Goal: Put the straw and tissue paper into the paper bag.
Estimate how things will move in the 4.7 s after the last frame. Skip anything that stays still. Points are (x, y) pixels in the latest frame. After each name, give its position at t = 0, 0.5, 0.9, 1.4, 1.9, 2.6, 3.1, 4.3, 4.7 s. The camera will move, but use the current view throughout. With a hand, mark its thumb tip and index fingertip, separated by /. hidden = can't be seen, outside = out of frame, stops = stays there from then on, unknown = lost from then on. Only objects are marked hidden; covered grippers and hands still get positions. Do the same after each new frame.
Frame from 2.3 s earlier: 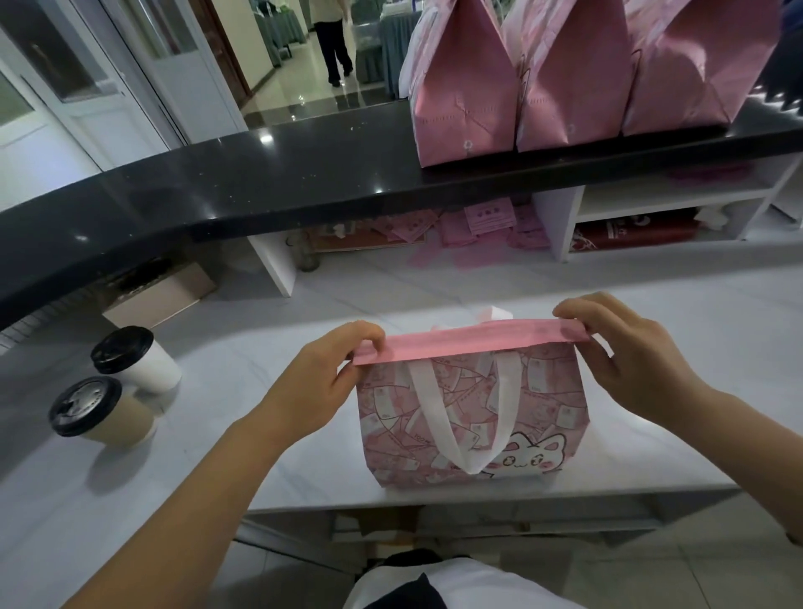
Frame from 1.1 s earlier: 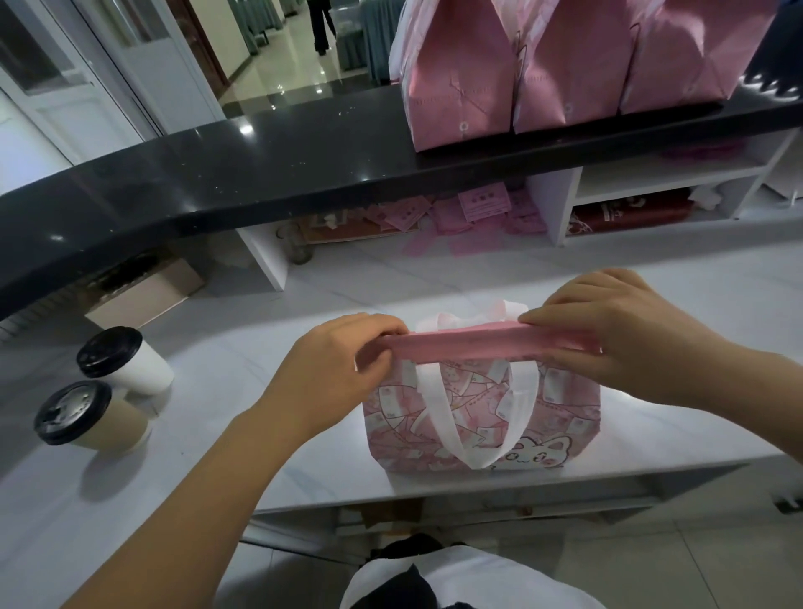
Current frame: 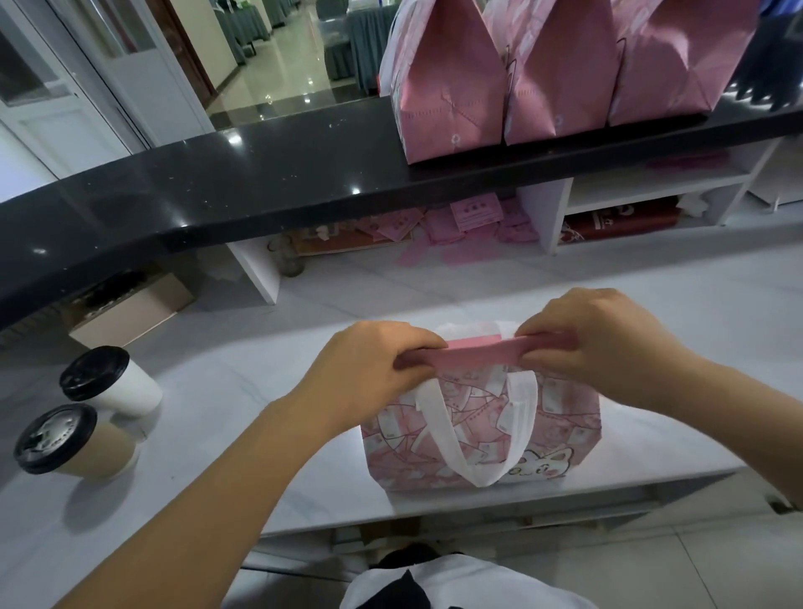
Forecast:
pink cat-print bag with white handles: (481, 412) (478, 409) (473, 404) (475, 402) (443, 371) (424, 362) (416, 356) (720, 378) outside
left hand: (434, 362)/(447, 342) (361, 372)/(369, 353) (381, 459)/(376, 444) (379, 440)/(374, 438) (351, 389)/(344, 355) (409, 462)/(375, 416) (371, 427)/(352, 384) (765, 469)/(709, 401) outside
right hand: (518, 360)/(516, 349) (574, 343)/(566, 339) (601, 452)/(589, 433) (613, 448)/(594, 436) (591, 454)/(585, 426) (508, 423)/(511, 384) (477, 420)/(465, 382) (802, 448)/outside outside

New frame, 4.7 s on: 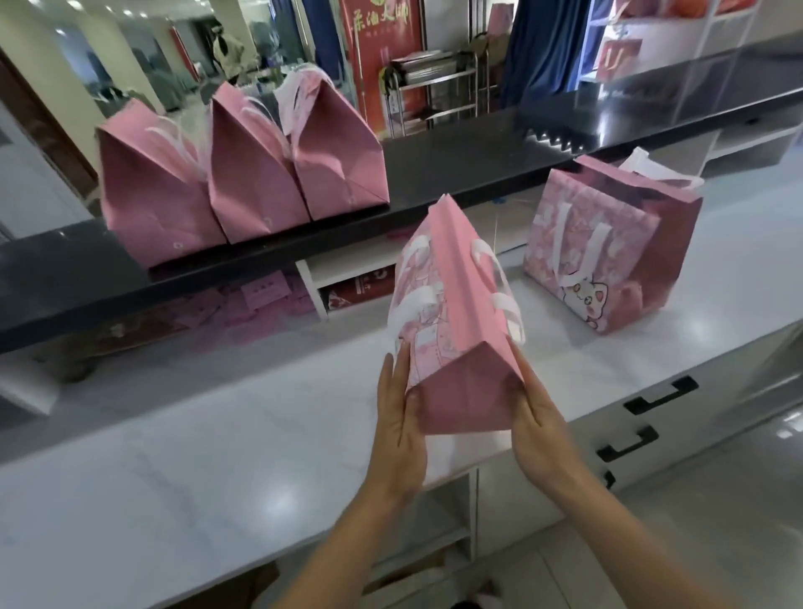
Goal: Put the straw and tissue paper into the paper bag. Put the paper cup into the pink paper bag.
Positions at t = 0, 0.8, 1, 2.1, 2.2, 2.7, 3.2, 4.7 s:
pink cat-print bag with white handles: (458, 324) (446, 133) (436, 127) (413, 124) (416, 123) stops
pink cat-print bag with white handles: (611, 245) (611, 245) (611, 245) (611, 245) (611, 245) (611, 245) (607, 246) (400, 438)
left hand: (416, 384)/(409, 341) (424, 155)/(408, 117) (418, 148)/(397, 111) (399, 254)/(373, 204) (398, 253)/(373, 203) (516, 204)/(498, 173) (585, 171)/(575, 159) (285, 430)/(283, 433)
right hand: (513, 381)/(503, 334) (486, 134)/(465, 113) (471, 126)/(486, 88) (432, 169)/(426, 124) (435, 169)/(429, 120) (595, 150)/(583, 127) (687, 211)/(692, 191) (432, 364)/(413, 349)

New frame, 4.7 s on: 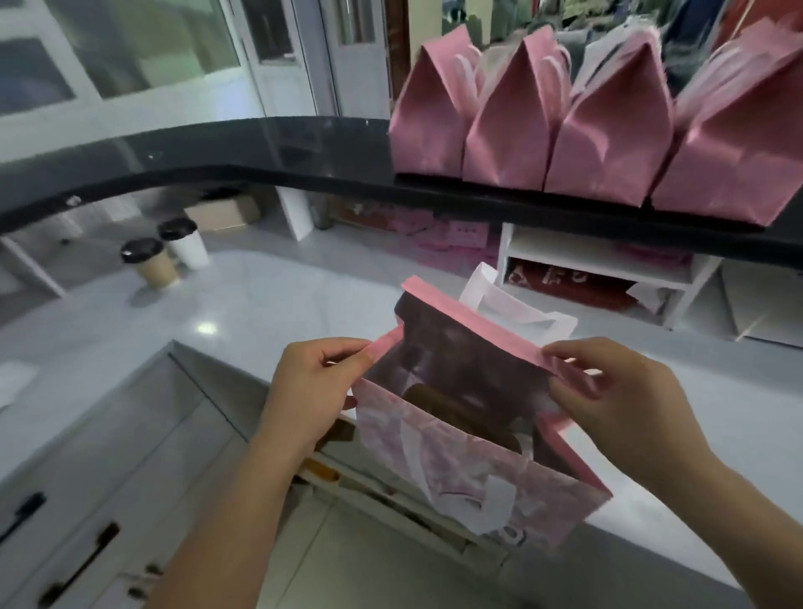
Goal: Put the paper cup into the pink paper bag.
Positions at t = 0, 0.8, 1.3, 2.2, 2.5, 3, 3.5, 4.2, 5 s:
pink cat-print bag with white handles: (477, 421) (260, 290) (216, 248) (195, 243) (195, 243) (195, 243) (195, 243) (203, 251) (203, 252)
white paper cup with black lid: (184, 242) (184, 242) (184, 242) (185, 242) (188, 241) (139, 158) (154, 161) (196, 200) (207, 253)
left hand: (394, 343)/(392, 344) (180, 259)/(185, 256) (153, 226)/(158, 217) (181, 242)/(184, 215) (183, 240)/(191, 220) (133, 171)/(137, 127) (146, 185)/(140, 102) (167, 234)/(187, 212) (150, 249)/(189, 191)
right hand: (550, 385)/(540, 359) (292, 219)/(286, 220) (243, 188)/(242, 188) (181, 231)/(216, 224) (180, 235)/(217, 235) (123, 165)/(147, 136) (130, 170)/(141, 120) (178, 206)/(189, 166) (197, 258)/(202, 236)

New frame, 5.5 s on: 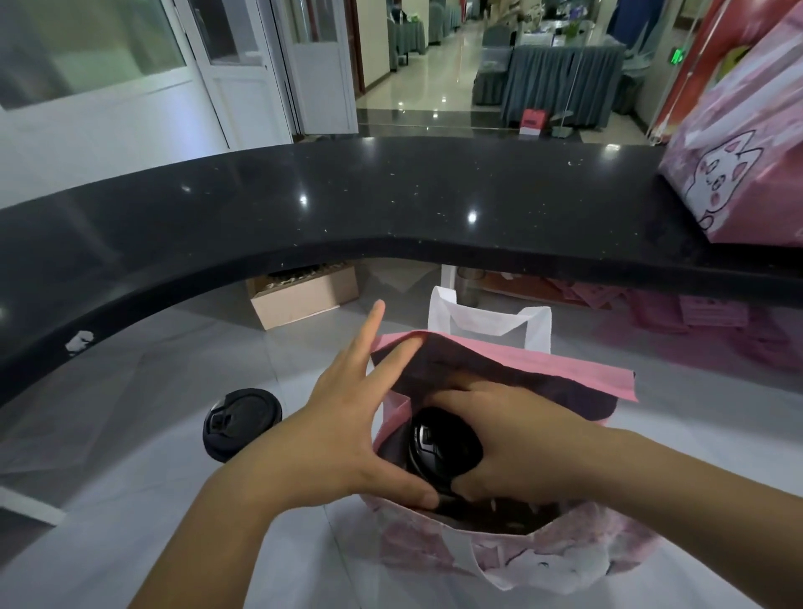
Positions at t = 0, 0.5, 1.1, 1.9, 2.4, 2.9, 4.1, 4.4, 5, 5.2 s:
pink cat-print bag with white handles: (508, 477) (512, 480) (510, 481) (508, 484) (508, 484) (508, 484) (509, 476) (500, 469) (498, 448) (497, 444)
brown paper cup with black lid: (242, 426) (242, 426) (242, 426) (242, 426) (239, 441) hidden (598, 452) (546, 475) (531, 483) (539, 488)
left hand: (440, 507)/(427, 325) (438, 523)/(434, 331) (448, 526)/(435, 343) (314, 420)/(274, 354) (277, 441)/(252, 388) (552, 379)/(493, 119) (489, 581)/(502, 366) (495, 564)/(507, 357) (480, 572)/(505, 359) (479, 570)/(502, 366)
right hand: (449, 482)/(416, 411) (454, 494)/(425, 436) (449, 496)/(419, 418) (494, 458)/(481, 359) (507, 489)/(482, 367) (706, 425)/(607, 190) (653, 526)/(597, 345) (559, 534)/(505, 441) (557, 486)/(517, 439) (565, 490)/(529, 448)

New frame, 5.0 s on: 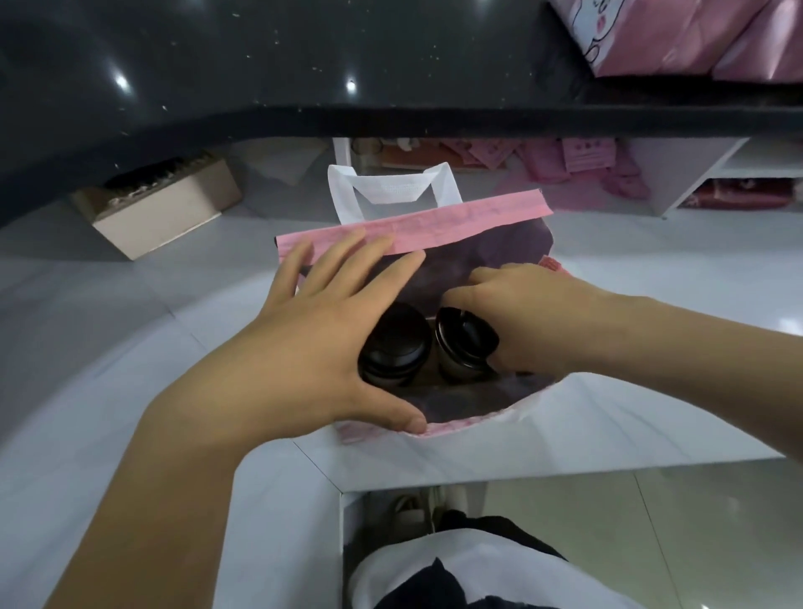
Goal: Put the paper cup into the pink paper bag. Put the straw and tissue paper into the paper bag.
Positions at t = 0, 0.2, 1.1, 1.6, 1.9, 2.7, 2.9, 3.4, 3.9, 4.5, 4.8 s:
pink cat-print bag with white handles: (433, 320) (432, 316) (434, 332) (452, 323) (439, 318) (605, 315) (610, 325) (638, 319) (638, 319) hidden hidden
brown paper cup with black lid: (465, 342) (471, 344) (444, 346) (457, 326) (457, 326) (457, 326) (457, 326) hidden hidden hidden hidden
left hand: (441, 428)/(430, 229) (440, 428)/(426, 238) (436, 430)/(426, 241) (374, 428)/(266, 298) (390, 435)/(349, 377) (545, 410)/(496, 342) (539, 416)/(497, 346) outside/(437, 580) outside outside outside
right hand: (486, 337)/(445, 308) (492, 339)/(457, 313) (466, 341)/(421, 327) (624, 338)/(615, 248) (511, 399)/(511, 350) (648, 408)/(655, 348) (654, 417)/(666, 354) (633, 589)/(586, 501) outside outside outside

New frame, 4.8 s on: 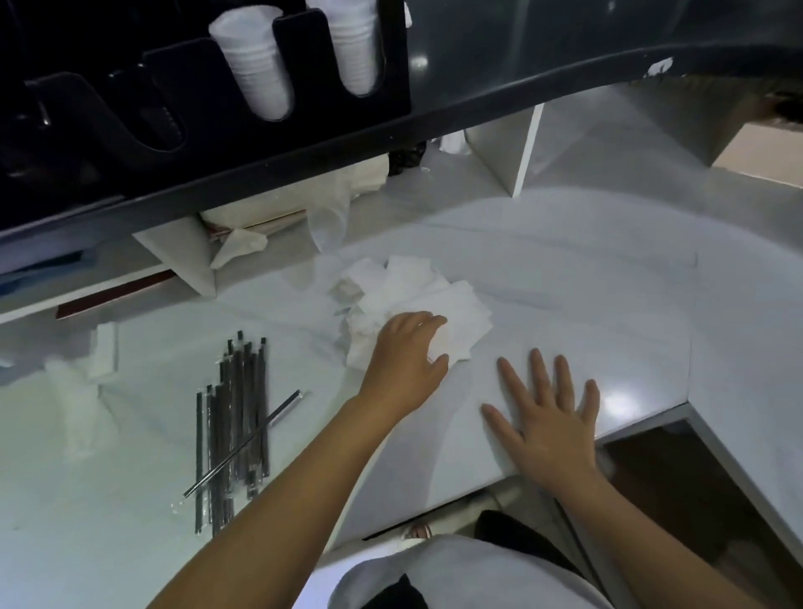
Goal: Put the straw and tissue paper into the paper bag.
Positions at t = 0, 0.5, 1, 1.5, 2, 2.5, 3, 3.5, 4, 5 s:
white square tissue: (449, 319) (443, 319) (465, 339) (467, 295) (523, 305) (515, 339) (531, 348) (507, 340) (501, 348) (470, 342)
white folded tissue: hidden hidden (463, 349) (493, 415) (493, 415) (482, 406) (502, 367) (502, 347) (498, 349) hidden
left hand: (447, 354)/(441, 313) (443, 350)/(441, 343) (445, 343)/(451, 334) (444, 336)/(443, 327) (486, 392)/(485, 368) (474, 398)/(480, 383) (480, 343)/(470, 326) (472, 331)/(462, 329) (495, 339)/(487, 329) (457, 351)/(453, 329)
right hand: (495, 407)/(509, 356) (503, 392)/(509, 339) (512, 353)/(487, 310) (516, 266)/(503, 268) (547, 281)/(547, 282) (533, 325)/(528, 335) (532, 324)/(523, 292) (513, 328)/(508, 305) (511, 334)/(494, 325) (491, 292)/(468, 274)

